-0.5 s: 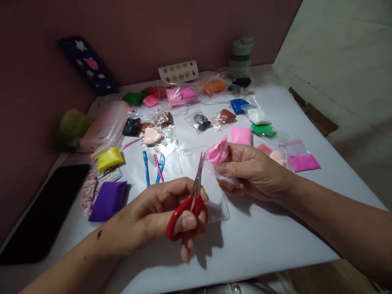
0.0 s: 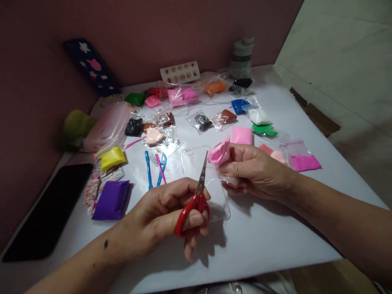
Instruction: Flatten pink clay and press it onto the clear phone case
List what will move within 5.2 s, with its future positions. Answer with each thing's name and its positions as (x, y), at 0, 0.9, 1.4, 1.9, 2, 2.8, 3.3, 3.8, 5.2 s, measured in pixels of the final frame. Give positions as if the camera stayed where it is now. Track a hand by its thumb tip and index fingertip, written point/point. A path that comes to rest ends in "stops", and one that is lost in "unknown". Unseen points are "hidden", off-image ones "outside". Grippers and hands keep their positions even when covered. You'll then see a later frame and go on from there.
red-handled scissors: (197, 201) (131, 149) (140, 154) (146, 159) (146, 158) (142, 156) stops
lump of pink clay: (220, 152) (220, 155) (220, 156) (220, 156) (220, 155) (213, 155) (208, 167) (210, 169) (206, 166)
clear plastic clay wrapper: (220, 167) (221, 172) (220, 173) (221, 173) (221, 172) (210, 171) (209, 183) (210, 189) (206, 180)
left hand: (205, 213)/(208, 211) (140, 152)/(131, 149) (139, 154)/(133, 158) (141, 154)/(145, 158) (161, 156)/(161, 162) (204, 172)/(200, 186) (211, 189)/(209, 204) (203, 190)/(203, 201) (190, 170)/(190, 175)
right hand: (220, 176)/(230, 170) (216, 178)/(231, 172) (216, 176)/(232, 174) (213, 176)/(226, 174) (212, 176)/(224, 174) (215, 170)/(216, 146) (208, 191)/(200, 153) (212, 182)/(202, 151) (218, 166)/(204, 174)

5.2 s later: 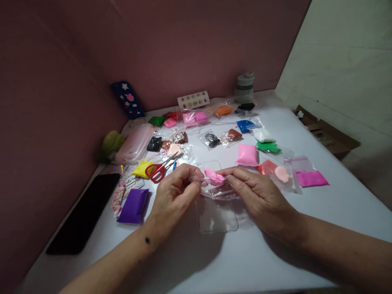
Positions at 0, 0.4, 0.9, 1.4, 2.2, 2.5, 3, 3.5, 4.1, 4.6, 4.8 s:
lump of pink clay: (214, 177) (216, 179) (216, 183) (214, 186) (217, 181) (211, 177) (211, 181) (212, 173) (209, 177) (206, 177) (210, 182)
clear plastic clay wrapper: (215, 189) (216, 188) (219, 192) (221, 195) (220, 189) (212, 183) (213, 190) (213, 185) (218, 182) (223, 182) (219, 186)
left hand: (201, 180)/(202, 184) (201, 183)/(201, 184) (207, 183)/(211, 179) (200, 185)/(207, 188) (210, 183)/(207, 186) (206, 174)/(203, 179) (210, 174)/(206, 179) (208, 173)/(202, 177) (207, 173)/(204, 182) (209, 175)/(211, 176) (209, 174)/(211, 179)
right hand: (225, 177)/(213, 183) (225, 172)/(220, 183) (222, 176)/(218, 178) (226, 178)/(219, 186) (223, 168)/(221, 171) (221, 173)/(217, 178) (222, 190)/(223, 193) (224, 195)/(222, 189) (231, 194)/(229, 192) (226, 200)/(227, 181) (216, 192)/(217, 181)

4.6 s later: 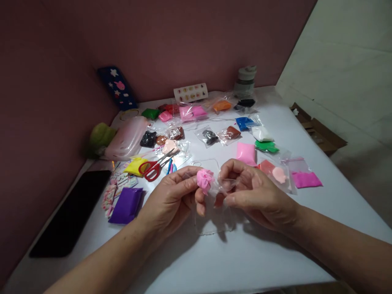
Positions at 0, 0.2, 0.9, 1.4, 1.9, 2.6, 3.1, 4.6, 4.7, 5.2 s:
lump of pink clay: (205, 180) (208, 184) (210, 171) (210, 170) (190, 180) (193, 188) (193, 183) hidden hidden hidden
clear plastic clay wrapper: (223, 185) (218, 189) (217, 181) (214, 182) (213, 192) (222, 193) (231, 189) (229, 201) (228, 202) (230, 207)
left hand: (208, 178)/(210, 178) (208, 177)/(210, 182) (206, 178)/(209, 193) (199, 174)/(202, 179) (206, 180)/(203, 180) (213, 191)/(205, 181) (207, 185)/(206, 177) (220, 195)/(213, 200) (220, 194)/(211, 199) (218, 196)/(214, 203)
right hand: (226, 204)/(226, 184) (215, 195)/(215, 183) (220, 186)/(223, 188) (221, 186)/(222, 189) (217, 198)/(217, 202) (215, 182)/(214, 188) (221, 173)/(220, 177) (216, 191)/(219, 188) (216, 190)/(218, 187) (216, 197)/(219, 195)

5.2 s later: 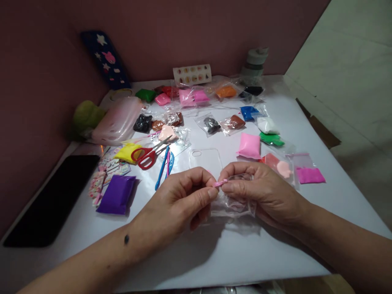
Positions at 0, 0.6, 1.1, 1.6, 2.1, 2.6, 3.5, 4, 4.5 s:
clear plastic clay wrapper: (235, 201) (236, 211) (239, 213) (240, 208) (240, 209) (241, 210) (252, 178) (237, 202) (245, 183)
left hand: (222, 188)/(217, 196) (227, 193)/(219, 199) (232, 193)/(218, 197) (218, 191)/(214, 197) (217, 188)/(215, 189) (215, 191)/(224, 190) (201, 178)/(210, 178) (220, 186)/(217, 187) (199, 178)/(212, 178)
right hand: (219, 190)/(223, 188) (219, 195)/(226, 194) (220, 190)/(227, 194) (221, 191)/(227, 194) (220, 188)/(224, 193) (221, 191)/(228, 195) (236, 163)/(234, 164) (220, 183)/(218, 187) (229, 166)/(224, 166)

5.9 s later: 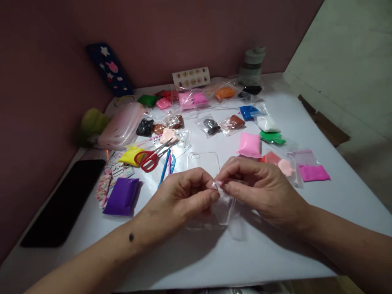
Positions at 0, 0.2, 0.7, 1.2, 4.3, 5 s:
clear plastic clay wrapper: (226, 203) (220, 202) (270, 145) (368, 124) hidden hidden
left hand: (219, 190)/(216, 194) (205, 186)/(207, 190) (167, 142)/(161, 154) (173, 151)/(169, 167) (210, 193)/(205, 223) (199, 178)/(194, 201)
right hand: (219, 185)/(218, 185) (221, 187)/(220, 191) (265, 144)/(266, 141) (357, 131)/(362, 144) unknown

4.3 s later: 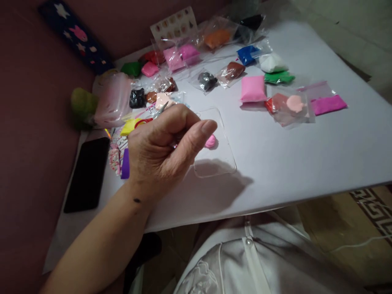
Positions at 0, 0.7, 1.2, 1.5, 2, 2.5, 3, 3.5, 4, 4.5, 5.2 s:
lump of pink clay: (210, 141) (210, 141) (207, 138) (206, 138) (195, 110) (198, 111) (224, 97) (223, 99) (215, 111) (214, 120) (214, 118)
left hand: (210, 124)/(209, 152) (196, 111)/(196, 137) (206, 145)/(204, 139) (206, 139)/(205, 140) (207, 113)/(206, 110) (209, 122)/(214, 105) (205, 123)/(180, 85) (201, 121)/(202, 115) (209, 123)/(206, 116) (207, 130)/(216, 126) (214, 134)/(201, 116)

